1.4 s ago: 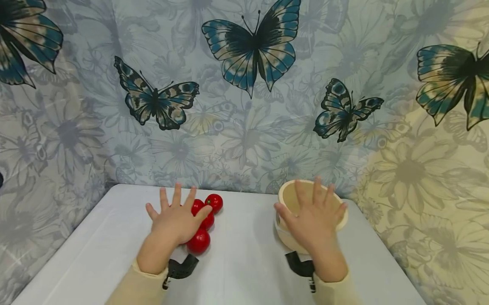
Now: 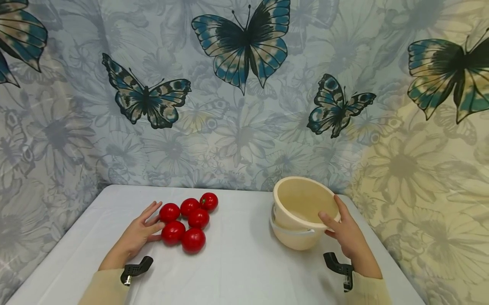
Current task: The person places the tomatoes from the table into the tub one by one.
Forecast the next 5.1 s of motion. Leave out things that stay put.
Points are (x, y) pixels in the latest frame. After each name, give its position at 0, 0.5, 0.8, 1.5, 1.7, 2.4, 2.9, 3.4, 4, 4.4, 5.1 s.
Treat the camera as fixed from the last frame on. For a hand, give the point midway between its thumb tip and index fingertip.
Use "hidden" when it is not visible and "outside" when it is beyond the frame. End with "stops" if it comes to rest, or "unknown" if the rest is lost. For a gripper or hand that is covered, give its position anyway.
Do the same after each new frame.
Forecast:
cream plastic tub: (305, 213) (299, 214) (292, 214) (291, 214) (291, 215) (291, 214) (286, 216) stops
red tomato: (170, 213) (170, 213) (170, 214) (169, 214) (168, 215) (160, 215) (155, 213) (154, 199) (221, 191) (258, 197) (276, 202)
left hand: (169, 214) (174, 215) (173, 213) (173, 213) (173, 212) (167, 212) (161, 209) (157, 193) (226, 187) (264, 194) (284, 197)
right hand: (337, 204) (329, 204) (322, 204) (321, 205) (321, 205) (321, 205) (316, 206) stops

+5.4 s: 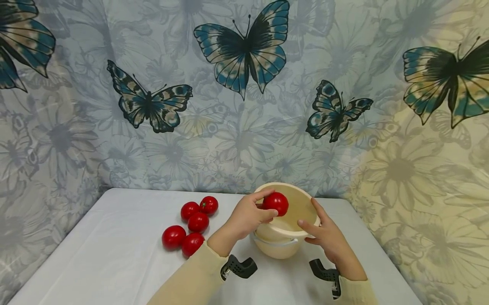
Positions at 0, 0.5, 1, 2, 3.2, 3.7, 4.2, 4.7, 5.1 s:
red tomato: (275, 204) (277, 226) stops
left hand: (284, 201) (284, 203) (246, 198) (160, 229) (173, 235) (176, 234) (177, 235) (175, 234) (170, 231)

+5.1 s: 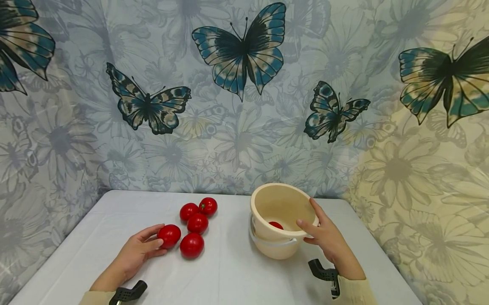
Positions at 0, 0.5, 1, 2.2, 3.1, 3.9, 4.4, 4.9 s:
red tomato: (169, 236) (165, 232) (162, 231) (162, 231) (166, 220) (215, 199) (251, 197) (265, 199)
left hand: (170, 233) (165, 229) (161, 227) (163, 227) (163, 215) (213, 193) (252, 190) (268, 194)

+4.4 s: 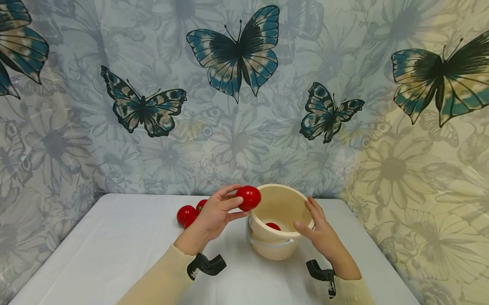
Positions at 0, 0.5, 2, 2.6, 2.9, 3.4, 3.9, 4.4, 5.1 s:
red tomato: (248, 198) (262, 200) (263, 221) stops
red tomato: (188, 248) (188, 248) (188, 248) (188, 248) (188, 248) (188, 248) (188, 248) (189, 248) (203, 253)
left hand: (248, 191) (264, 195) (234, 214) (177, 228) (166, 240) (174, 245) (182, 245) (192, 246) (210, 250)

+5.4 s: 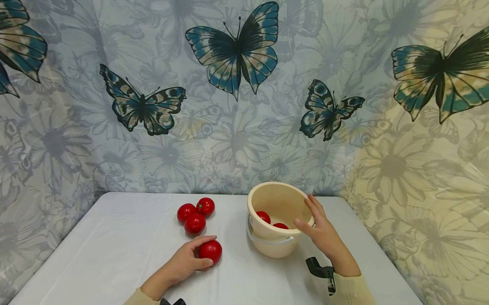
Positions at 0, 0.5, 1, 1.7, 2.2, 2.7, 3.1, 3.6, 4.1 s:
red tomato: (210, 252) (219, 254) (217, 253) (214, 238) (229, 206) (254, 199) (264, 200) (268, 200) hidden
left hand: (221, 249) (230, 251) (228, 249) (222, 230) (236, 199) (263, 192) (274, 195) stops

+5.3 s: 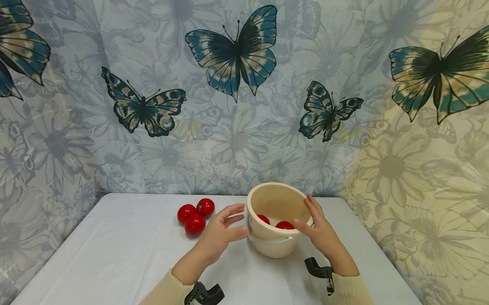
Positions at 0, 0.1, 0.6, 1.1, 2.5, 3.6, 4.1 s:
red tomato: (195, 225) (195, 225) (195, 225) (195, 225) (202, 221) (213, 229) (216, 234)
left hand: (253, 216) (244, 220) (197, 225) (186, 233) (205, 225) (221, 228) (224, 232)

